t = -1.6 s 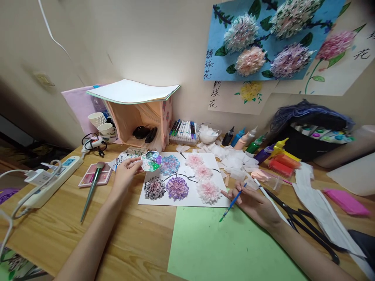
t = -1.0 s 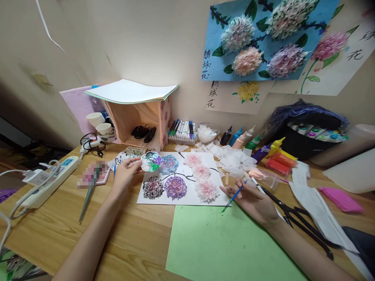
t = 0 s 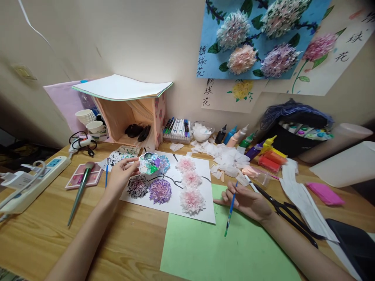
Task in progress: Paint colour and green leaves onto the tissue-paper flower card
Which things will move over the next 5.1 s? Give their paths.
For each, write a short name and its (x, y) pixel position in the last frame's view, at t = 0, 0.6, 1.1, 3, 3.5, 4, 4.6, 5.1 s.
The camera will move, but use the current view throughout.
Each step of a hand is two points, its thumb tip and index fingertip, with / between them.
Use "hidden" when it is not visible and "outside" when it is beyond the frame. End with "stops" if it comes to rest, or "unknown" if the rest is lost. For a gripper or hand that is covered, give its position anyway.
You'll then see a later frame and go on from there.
small round paint palette: (149, 163) (158, 168) (159, 168) (152, 164) (148, 162) (140, 156) (162, 170) (172, 178)
thin blue paintbrush with green tip: (231, 208) (226, 188) (224, 187) hidden hidden (263, 211) (222, 181) (228, 198)
left hand: (143, 162)/(140, 160) (151, 167)/(148, 165) (152, 167)/(149, 164) (145, 163)/(141, 160) (142, 161)/(139, 158) (132, 158)/(129, 154) (156, 167)/(151, 164) (165, 175)/(161, 169)
right hand: (236, 188)/(234, 193) (237, 179)/(236, 181) (236, 178)/(235, 181) unknown

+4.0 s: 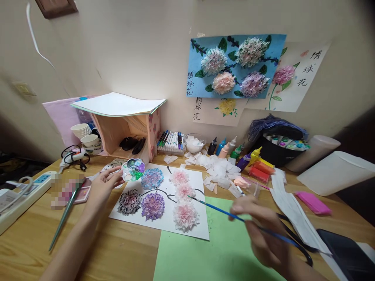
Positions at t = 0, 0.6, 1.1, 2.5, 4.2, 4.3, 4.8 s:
small round paint palette: (133, 169) (155, 183) (164, 192) (200, 169) stops
thin blue paintbrush with green tip: (249, 222) (214, 193) (219, 210) (215, 202) (220, 200) (218, 199) (211, 191)
left hand: (125, 171)/(123, 167) (148, 181)/(145, 177) (158, 188)/(154, 183) (201, 164)/(196, 163) unknown
right hand: (249, 230)/(243, 221) (218, 192)/(215, 192) (229, 209)/(220, 213) (225, 197)/(219, 201) (226, 196)/(219, 199) (226, 197)/(218, 198) (213, 187)/(211, 191)

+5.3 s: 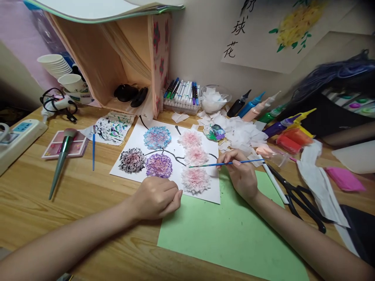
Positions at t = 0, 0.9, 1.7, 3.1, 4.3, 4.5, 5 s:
thin blue paintbrush with green tip: (226, 163) (228, 162) (205, 148) (206, 147) (174, 142) stops
right hand: (232, 160)/(227, 163) (235, 158)/(229, 162) (201, 145)/(201, 159) (202, 143)/(200, 156) (165, 139)/(179, 152) stops

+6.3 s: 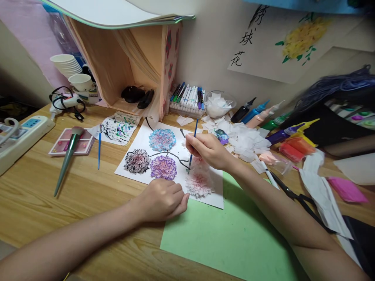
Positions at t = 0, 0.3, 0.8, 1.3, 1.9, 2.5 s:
thin blue paintbrush with green tip: (193, 145) (193, 144) (195, 143) (249, 117) (241, 162) (234, 160)
right hand: (186, 136)/(195, 155) (186, 135)/(193, 154) (188, 133)/(195, 152) (253, 109)/(238, 120) (241, 163)/(232, 160) (237, 164)/(227, 159)

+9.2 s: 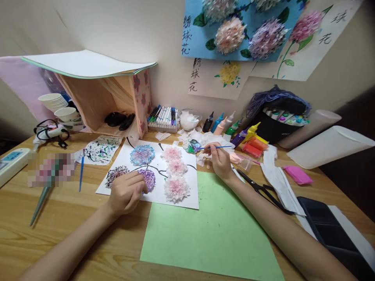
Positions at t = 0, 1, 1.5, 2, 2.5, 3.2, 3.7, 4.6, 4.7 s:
thin blue paintbrush with green tip: (213, 148) (204, 173) (212, 174) (221, 175) (179, 157) (179, 155) (180, 155) stops
left hand: (141, 185)/(145, 196) (160, 200)/(154, 209) (158, 196)/(159, 203) unknown
right hand: (214, 146)/(206, 149) (189, 177)/(184, 184) unknown

